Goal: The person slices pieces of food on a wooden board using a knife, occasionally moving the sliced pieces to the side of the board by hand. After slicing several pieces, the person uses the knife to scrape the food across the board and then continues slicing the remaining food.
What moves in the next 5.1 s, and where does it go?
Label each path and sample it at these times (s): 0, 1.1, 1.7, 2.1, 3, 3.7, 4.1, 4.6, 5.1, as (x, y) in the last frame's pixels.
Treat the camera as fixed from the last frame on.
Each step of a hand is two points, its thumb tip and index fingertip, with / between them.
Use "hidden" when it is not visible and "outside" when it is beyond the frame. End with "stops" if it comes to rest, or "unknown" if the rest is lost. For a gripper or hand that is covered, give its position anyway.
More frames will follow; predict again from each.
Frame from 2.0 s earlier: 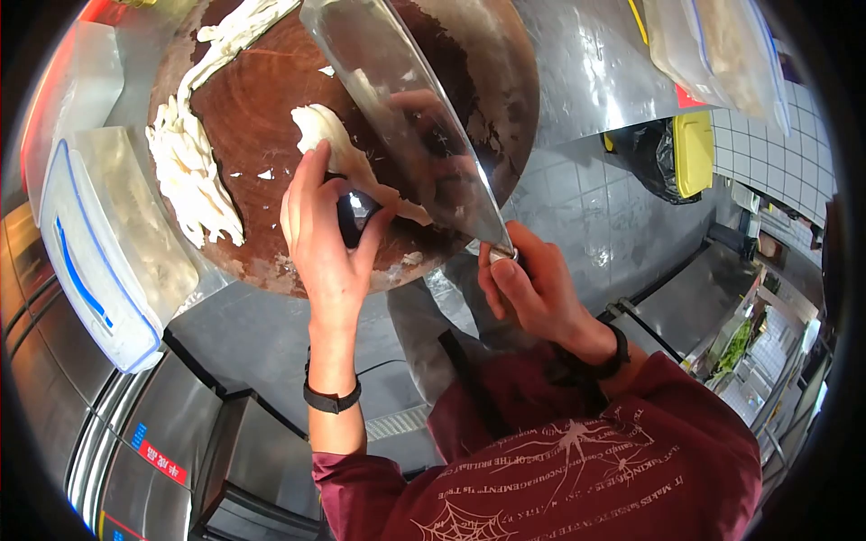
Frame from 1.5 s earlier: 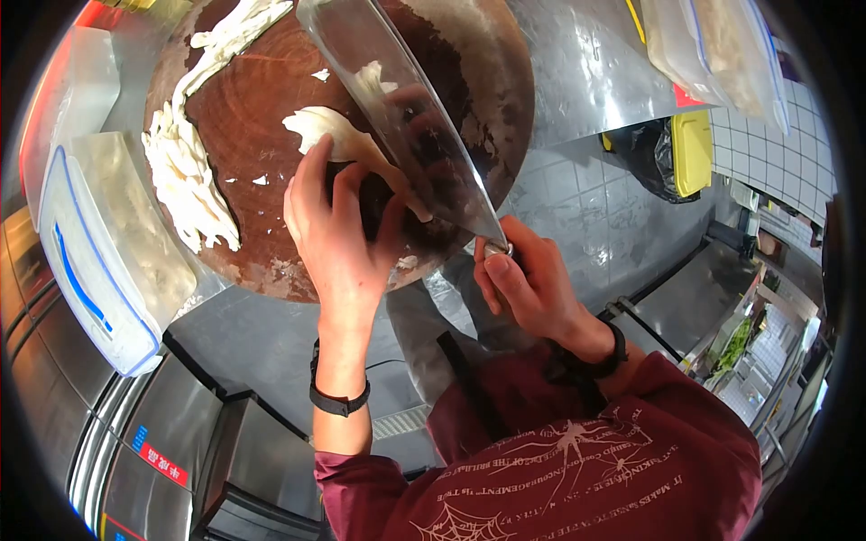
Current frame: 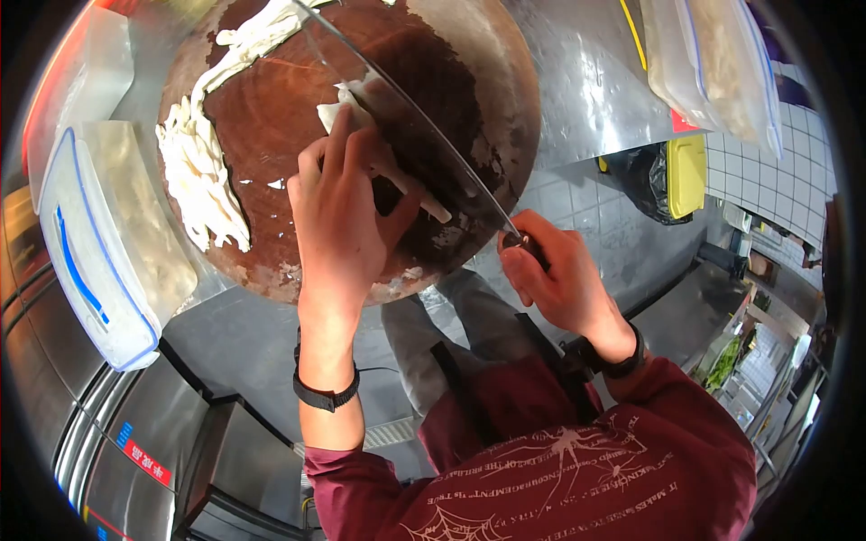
large steel cleaver: (403, 119) (405, 115) (403, 122) (405, 126) (360, 171) (372, 158) (365, 164) (368, 193) (375, 185)
left hand: (400, 199)/(376, 138) (409, 197)/(368, 146) (408, 198)/(371, 158) (414, 200)/(375, 157) (408, 198)/(371, 163) (401, 192)/(367, 162) (402, 196)/(366, 163) (401, 193)/(357, 172) (411, 195)/(358, 156)
right hand: (499, 256)/(505, 248) (509, 259)/(515, 247) (516, 270)/(522, 254) (520, 280)/(527, 263) (503, 287)/(509, 257) (509, 280)/(512, 250) (508, 281)/(511, 251) (507, 298)/(518, 272) (514, 299)/(526, 278)

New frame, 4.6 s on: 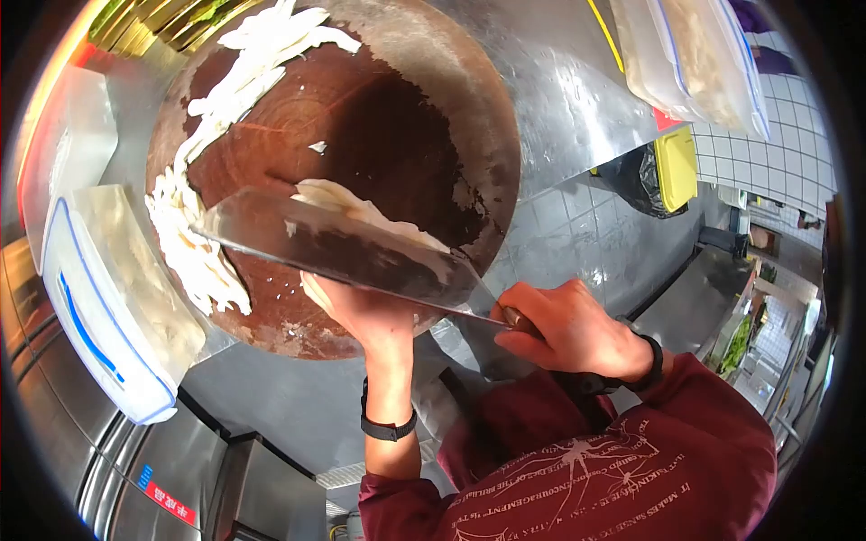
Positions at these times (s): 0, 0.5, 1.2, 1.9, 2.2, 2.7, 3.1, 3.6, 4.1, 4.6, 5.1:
large steel cleaver: (355, 254) (360, 247) (377, 227) (398, 236) (351, 218) (375, 231) (382, 227) (351, 221) (376, 219) stops
white tapered food piece: (363, 211) (364, 206) (356, 210) (354, 210) (351, 209) (352, 210) (354, 211) (350, 212) (340, 208) (332, 209) (328, 203)
left hand: (387, 249)/(341, 234) (397, 247)/(340, 219) (391, 241)/(356, 219) (392, 242)/(359, 226) (388, 241)/(357, 223) (388, 241)/(352, 225) (386, 240)/(352, 224) (383, 243)/(354, 230) (384, 242)/(350, 225) (378, 246)/(348, 230) (363, 244)/(339, 233)
right hand: (499, 341)/(507, 315) (505, 342)/(515, 320) (531, 324)/(534, 302) (544, 325)/(546, 302) (511, 312)/(513, 288) (525, 318)/(527, 295) (533, 313)/(536, 290) (510, 302)/(508, 287) (518, 315)/(523, 296) (512, 314)/(518, 296) unknown

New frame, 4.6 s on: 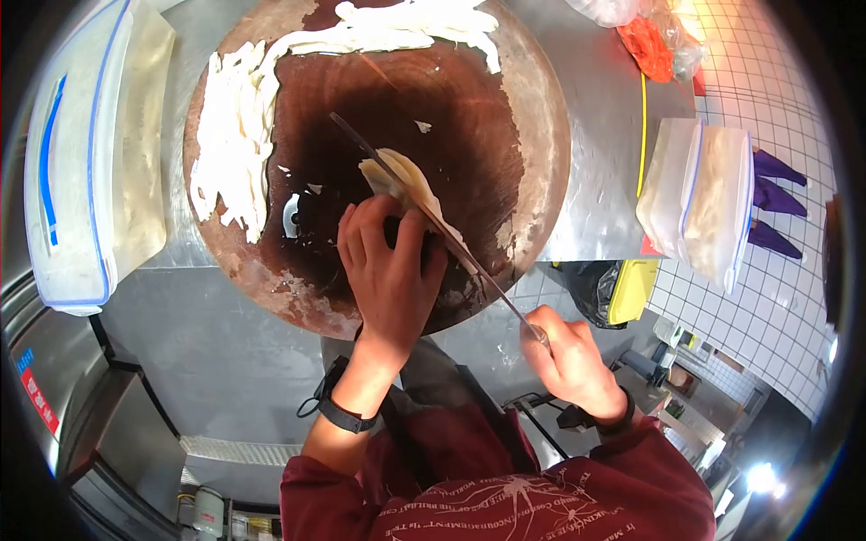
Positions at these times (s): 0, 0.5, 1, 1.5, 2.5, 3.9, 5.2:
large steel cleaver: (428, 216) (428, 215) (428, 214) (434, 215) (447, 241) (425, 198) (630, 272)
white tapered food piece: (410, 188) (415, 180) (417, 194) (422, 195) (421, 191) (422, 182) (454, 241)
left hand: (428, 243)/(421, 214) (422, 234)/(414, 213) (427, 244)/(420, 219) (430, 232)/(429, 213) (420, 236)/(418, 229) (425, 231)/(421, 224) (428, 230)/(463, 207)

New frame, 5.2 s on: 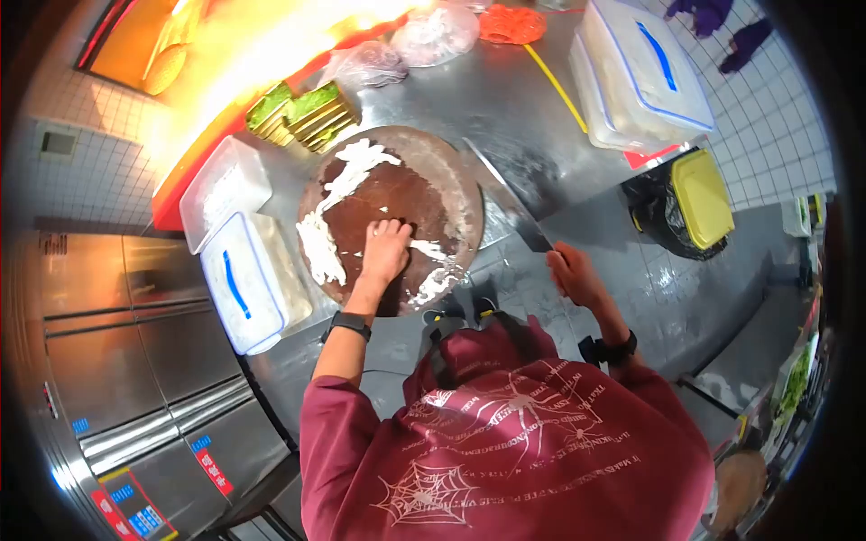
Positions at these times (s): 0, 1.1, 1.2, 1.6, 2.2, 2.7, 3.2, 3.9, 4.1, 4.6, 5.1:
large steel cleaver: (507, 200) (424, 208) (427, 198) (456, 185) (465, 181) (443, 193) (420, 215) (425, 208) (421, 206) (427, 194) (424, 200)
white tapered food piece: (425, 248) (344, 228) stops
white ridged food piece with a narrow tail: hidden hidden hidden (350, 158) (356, 167) (413, 219) (403, 217) (406, 219) stops
left hand: (401, 248)/(407, 231) (325, 206)/(317, 194) (335, 186)/(326, 172) (360, 175)/(354, 160) (362, 175)/(352, 169) (409, 225)/(408, 221) (409, 224)/(402, 226) (419, 237)/(401, 222) (427, 241)/(403, 222) (411, 235)/(395, 230) (408, 235)/(400, 231)
right hand: (549, 253)/(555, 269) (472, 251)/(486, 266) (478, 243)/(491, 259) (510, 227)/(520, 240) (521, 217)/(535, 230) (501, 216)/(513, 224) (476, 238)/(484, 236) (476, 237)/(483, 237) (472, 238)/(479, 238) (467, 221)/(479, 231) (473, 236)/(481, 239)

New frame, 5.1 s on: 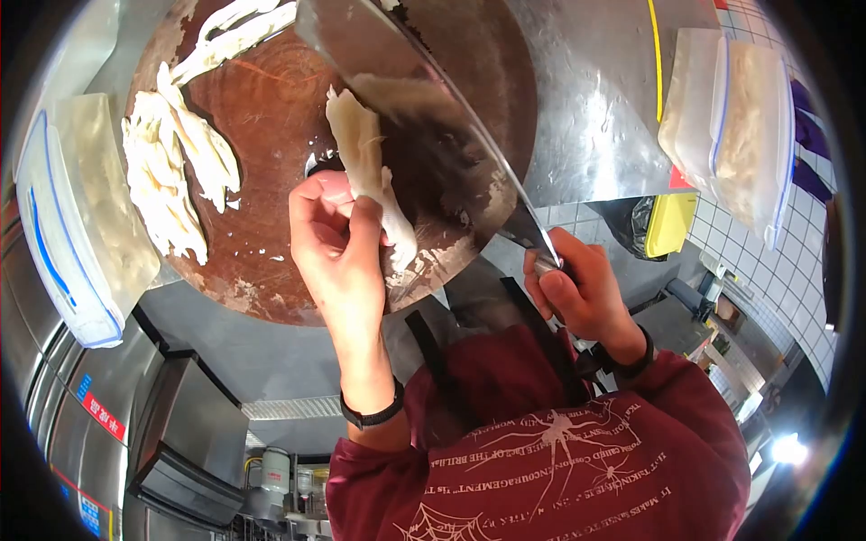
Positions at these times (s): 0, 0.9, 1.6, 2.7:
large steel cleaver: (426, 119) (361, 166) (401, 132) (405, 144)
white ridged food piece with a narrow tail: (368, 169) (366, 196) (365, 183) (378, 180)
left hand: (366, 197)/(348, 182) (372, 227)/(355, 195) (403, 240)/(365, 196) (406, 214)/(376, 189)
right hand: (532, 276)/(531, 272) (499, 312)/(500, 286) (487, 289)/(482, 280) (499, 303)/(496, 285)

